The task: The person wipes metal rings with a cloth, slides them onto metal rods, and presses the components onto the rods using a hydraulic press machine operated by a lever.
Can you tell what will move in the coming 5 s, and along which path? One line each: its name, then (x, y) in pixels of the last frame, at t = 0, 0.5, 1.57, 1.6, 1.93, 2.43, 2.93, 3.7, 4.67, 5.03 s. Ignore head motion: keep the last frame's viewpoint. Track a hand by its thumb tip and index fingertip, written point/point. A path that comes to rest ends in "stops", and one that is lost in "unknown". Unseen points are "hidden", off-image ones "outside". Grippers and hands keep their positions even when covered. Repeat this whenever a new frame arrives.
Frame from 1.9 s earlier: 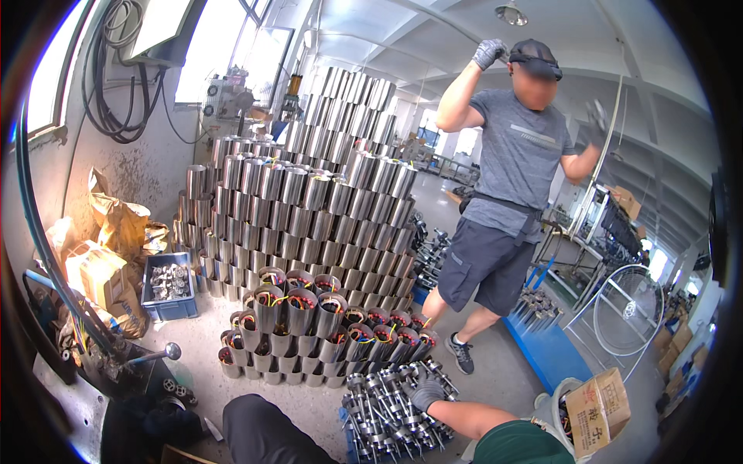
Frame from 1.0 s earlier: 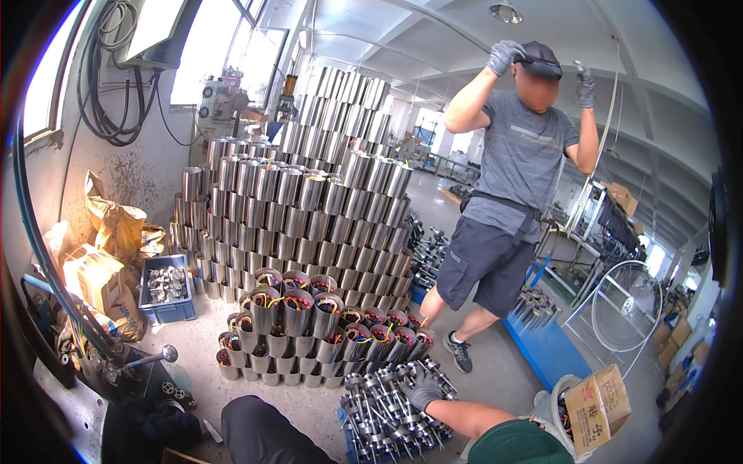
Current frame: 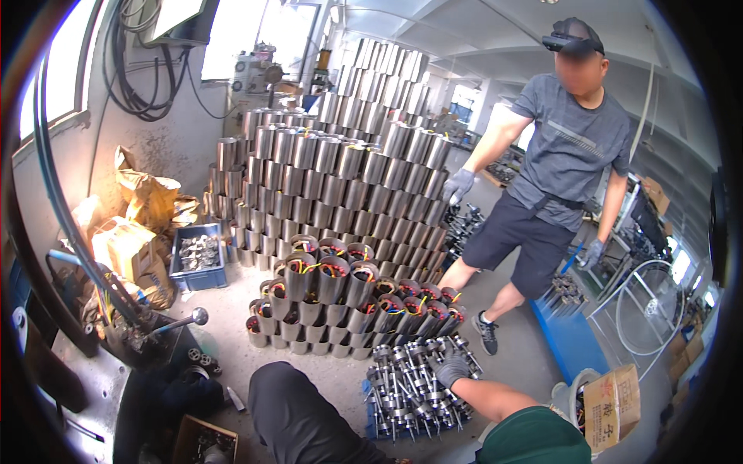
left hand: (230, 451)/(216, 442) (221, 456)/(211, 447) outside/(211, 462) outside/(211, 462) outside/(212, 462) (221, 463)/(215, 460) (214, 454)/(209, 448) unknown
right hand: (428, 361)/(446, 341) (430, 360)/(447, 341) (432, 357)/(448, 340) (432, 357)/(448, 340) (432, 358)/(450, 341) (433, 357)/(451, 340) (417, 346)/(422, 334) (199, 394)/(188, 393) (222, 379)/(220, 381) (222, 389)/(220, 389)

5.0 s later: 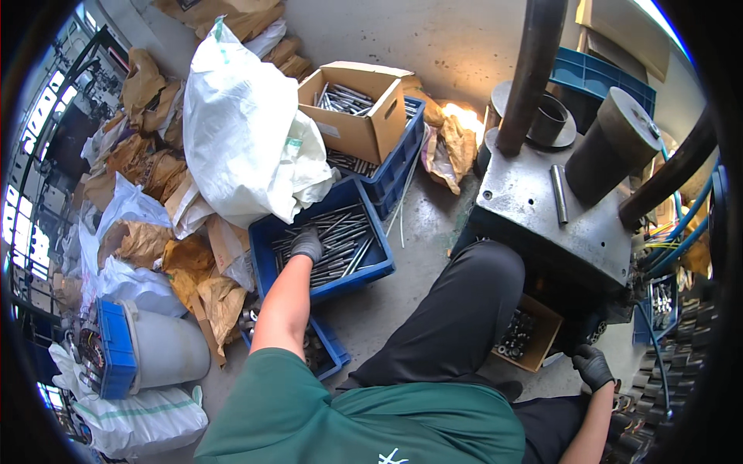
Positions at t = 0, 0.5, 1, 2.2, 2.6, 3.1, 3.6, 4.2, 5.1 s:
steel shaft rod: hidden hidden (567, 201) (624, 293) (660, 316) hidden hidden hidden (597, 229)
left hand: (316, 243)/(313, 226) (331, 247)/(335, 238) (559, 235)/(561, 228) (539, 299)/(538, 294) (494, 303)/(492, 296) (517, 347)/(523, 337) (537, 455)/(543, 452) (552, 419)/(554, 416) (575, 278)/(582, 269)
right hand: (576, 360)/(574, 355) (567, 352)/(567, 345) (573, 348)/(571, 337) (617, 301)/(603, 303) (655, 318)/(651, 309) (642, 316)/(638, 312) (625, 294)/(618, 290) (619, 284)/(613, 283) (582, 258)/(581, 260)

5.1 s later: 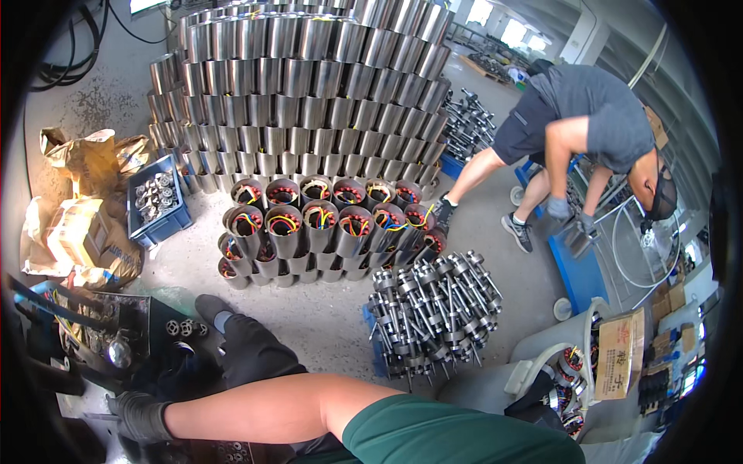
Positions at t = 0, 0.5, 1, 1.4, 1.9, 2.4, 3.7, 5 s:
steel shaft rod: (107, 418) (140, 435) (147, 431) (148, 440) (155, 436) (139, 393) (123, 406) (163, 401)
small metal ring: hidden hidden hidden (142, 444) (151, 437) (127, 382) hidden hidden
left hand: (150, 440)/(140, 426) (129, 443)/(122, 427) (139, 440)/(132, 427) (140, 446)/(137, 435) (146, 444)/(144, 431) (184, 425)/(179, 404) (162, 433)/(155, 419) (189, 423)/(174, 412)
right hand: (134, 422)/(136, 418) (154, 435)/(156, 429) (160, 429)/(156, 420) (157, 440)/(143, 424) (169, 447)/(141, 419) (138, 411)/(122, 376) (111, 419)/(121, 420) (146, 411)/(156, 411)

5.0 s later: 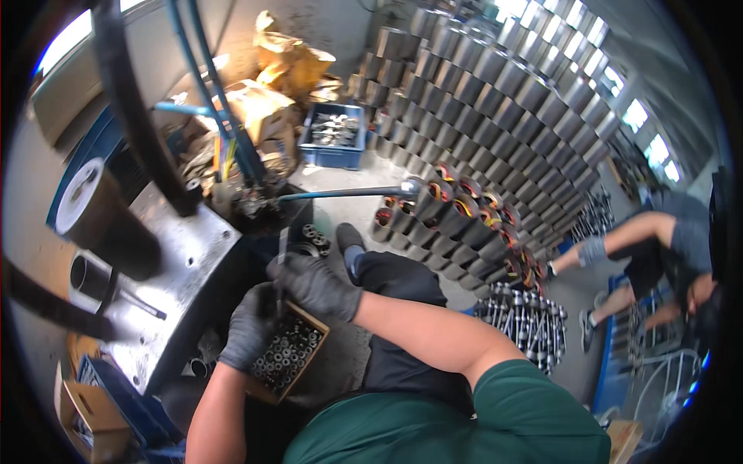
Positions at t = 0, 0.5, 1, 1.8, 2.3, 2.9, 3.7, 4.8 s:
steel shaft rod: (281, 273) (230, 286) (282, 282) (325, 212) (336, 207) (335, 213) (329, 241) (210, 269)
left hand: (281, 307)/(273, 290) (269, 329)/(267, 314) (187, 417)/(176, 404) outside outside outside outside outside
right hand: (270, 268)/(271, 275) (235, 305)/(244, 300) (276, 300)/(268, 292) (322, 198)/(308, 192) (334, 192)/(318, 185) (337, 196)/(321, 191) (321, 212)/(318, 214) (204, 276)/(193, 263)

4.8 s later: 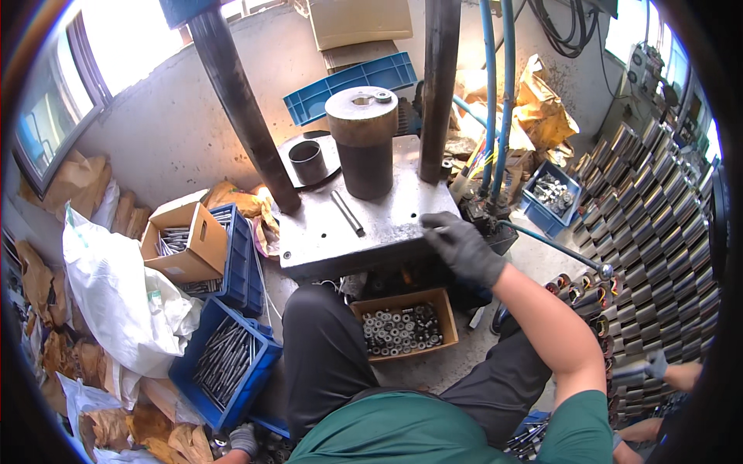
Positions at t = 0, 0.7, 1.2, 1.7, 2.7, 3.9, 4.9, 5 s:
steel shaft rod: (439, 231) (376, 229) stops
thick metal rotor ring: hidden (218, 354) (436, 288) (449, 275) (459, 288) (466, 286) hidden hidden
dark blue cloth: hidden (475, 285) (477, 271) (479, 259) (459, 272) (474, 276) (447, 270) (449, 271)
left hand: (256, 437)/(252, 426) (231, 358)/(219, 339) (446, 299)/(449, 272) (450, 281)/(448, 257) (465, 297)/(462, 259) (466, 295)/(462, 253) (447, 287)/(452, 267) (444, 283)/(446, 265)
right hand: (429, 232)/(425, 218) (443, 230)/(439, 221) (444, 282)/(465, 270) (498, 235)/(491, 235) (462, 290)/(465, 283) (476, 280)/(467, 282) (443, 278)/(449, 271) (443, 276)/(449, 271)

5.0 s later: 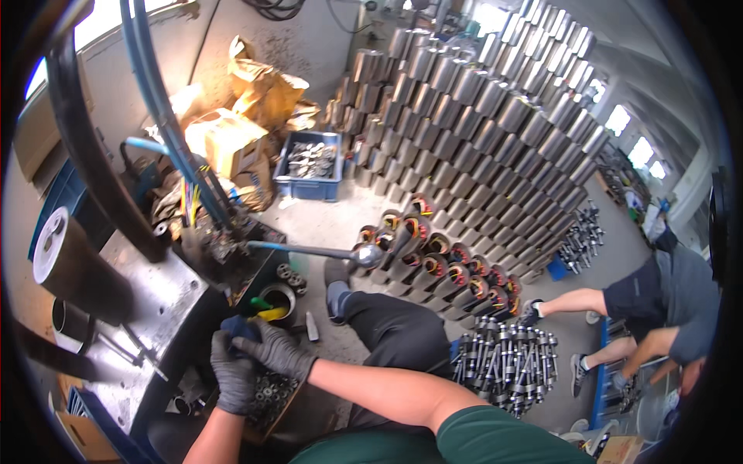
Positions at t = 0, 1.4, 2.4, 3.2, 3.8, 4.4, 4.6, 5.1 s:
thick metal rotor ring: hidden hidden (229, 337) hidden hidden (227, 338) (232, 344) (252, 339)
dark blue cloth: (240, 331) (240, 325) (238, 305) (243, 329) (236, 318) (258, 332) (260, 320) (265, 319)
left hand: (250, 341)/(237, 323) (238, 340)/(255, 326) (241, 345)/(232, 329) (242, 347)/(232, 324) (221, 342)/(219, 335) (234, 350)/(229, 337) (244, 352)/(236, 340) (260, 348)/(248, 334)
right hand: (239, 339)/(247, 323) (235, 329)/(237, 317) (238, 313)/(247, 304) (236, 328)/(239, 328) (248, 300)/(247, 303) (247, 311)/(237, 314) (267, 328)/(253, 294) (264, 319)/(258, 303)

